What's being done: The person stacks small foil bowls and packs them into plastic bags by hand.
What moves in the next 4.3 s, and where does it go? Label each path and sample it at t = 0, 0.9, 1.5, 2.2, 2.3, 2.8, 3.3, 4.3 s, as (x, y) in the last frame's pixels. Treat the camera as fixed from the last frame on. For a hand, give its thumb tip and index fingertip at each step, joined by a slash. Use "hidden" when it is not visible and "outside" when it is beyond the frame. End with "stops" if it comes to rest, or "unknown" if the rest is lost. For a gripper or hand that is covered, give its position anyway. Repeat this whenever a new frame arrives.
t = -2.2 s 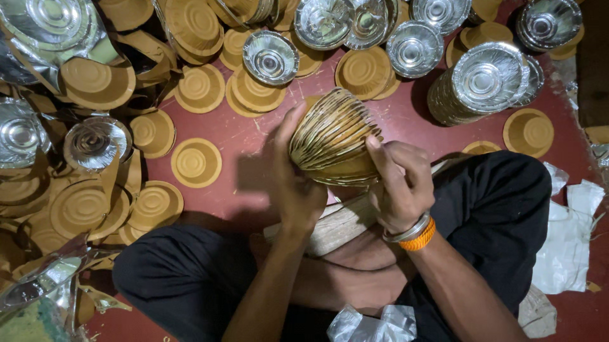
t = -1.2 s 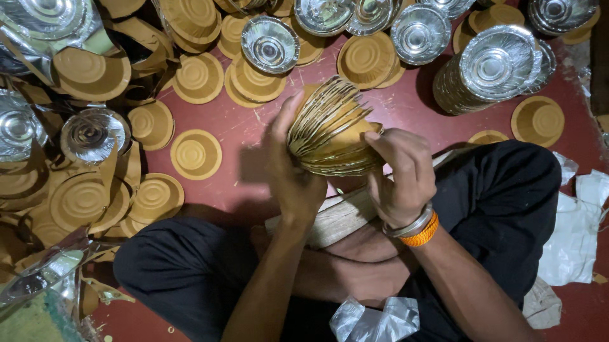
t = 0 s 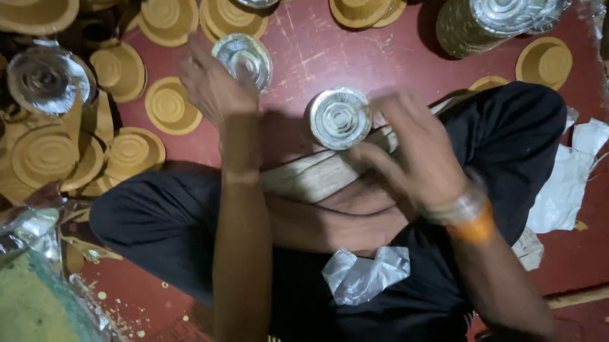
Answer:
stack of foil bowls: (340, 119) (340, 119) (340, 119) (340, 119) (340, 119) (340, 119) (346, 75) (377, 117)
clear plastic bag: (365, 274) (342, 237) (373, 99) (351, 95) (353, 98) (340, 91) (357, 64) (389, 98)
left hand: (240, 63)/(189, 35) (310, 44)/(329, 48) (349, 54)/(344, 55) (317, 51)/(308, 45) (329, 60)/(329, 57) (299, 37)/(312, 43) (291, 59)/(301, 67) (366, 81)/(366, 80)
right hand: (363, 154)/(377, 118) (343, 219)/(333, 209) (375, 67)/(388, 76) (350, 85)/(351, 80) (356, 79)/(354, 70) (361, 101)/(346, 96) (371, 74)/(384, 37) (391, 45)/(387, 49)

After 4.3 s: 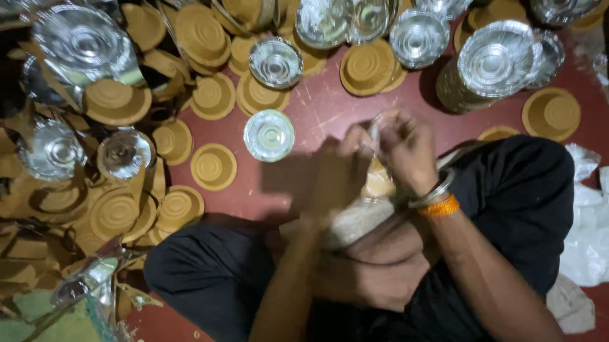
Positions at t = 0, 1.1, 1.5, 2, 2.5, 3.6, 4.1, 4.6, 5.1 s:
stack of foil bowls: (378, 179) (374, 176) (377, 175) (401, 184) hidden hidden hidden hidden hidden
short stack of foil bowls: (268, 135) (268, 135) (268, 135) (268, 135) (312, 125) (364, 126) (342, 144) (490, 61) (368, 118)
clear plastic bag: (377, 166) (375, 164) (378, 166) (404, 177) hidden hidden hidden hidden hidden
brown paper bowl: (213, 166) (213, 166) (213, 166) (213, 166) hidden (320, 141) hidden hidden hidden
silver foil bowl: (276, 63) (276, 63) (276, 63) (276, 63) (276, 63) (276, 63) (276, 63) (264, 73) hidden
stack of silver foil bowls: (497, 58) (497, 58) (497, 58) (497, 58) (497, 58) (497, 58) (497, 58) (470, 84) (364, 125)
left hand: (362, 152)/(363, 151) (375, 138)/(378, 149) (371, 134)/(367, 142) (399, 146)/(380, 149) (409, 128)/(368, 115) (323, 146)/(297, 123) (330, 128)/(342, 125) (265, 73)/(252, 63) (299, 94)/(268, 65)
right hand: (382, 121)/(380, 124) (380, 132)/(381, 122) (374, 143)/(376, 141) (388, 161)/(382, 135) outside (382, 117)/(384, 110) (366, 134)/(365, 109) (515, 58)/(533, 43) (400, 105)/(397, 82)

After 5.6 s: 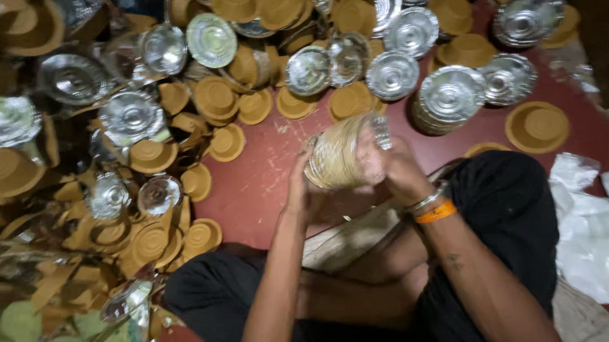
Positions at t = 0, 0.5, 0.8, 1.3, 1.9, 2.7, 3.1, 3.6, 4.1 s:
short stack of foil bowls: (344, 154) (341, 176) (321, 175) (306, 173) (306, 175) (304, 173) (305, 175) (327, 180) (301, 163)
stack of silver foil bowls: (330, 159) (340, 163) (322, 164) (304, 163) (300, 164) (296, 160) (297, 161) (322, 167) (310, 167)
left hand: (322, 153)/(320, 148) (342, 189)/(323, 165) (346, 203)/(297, 160) (316, 190)/(272, 163) (314, 185)/(267, 164) (315, 187)/(266, 163) (316, 189)/(268, 165) (321, 199)/(284, 160) (284, 173)/(262, 168)
right hand: (374, 139)/(368, 144) (358, 168)/(361, 151) (369, 186)/(356, 177) (359, 190)/(341, 177) (357, 192)/(341, 181) (352, 186)/(338, 171) (351, 192)/(340, 180) (366, 184)/(358, 173) outside

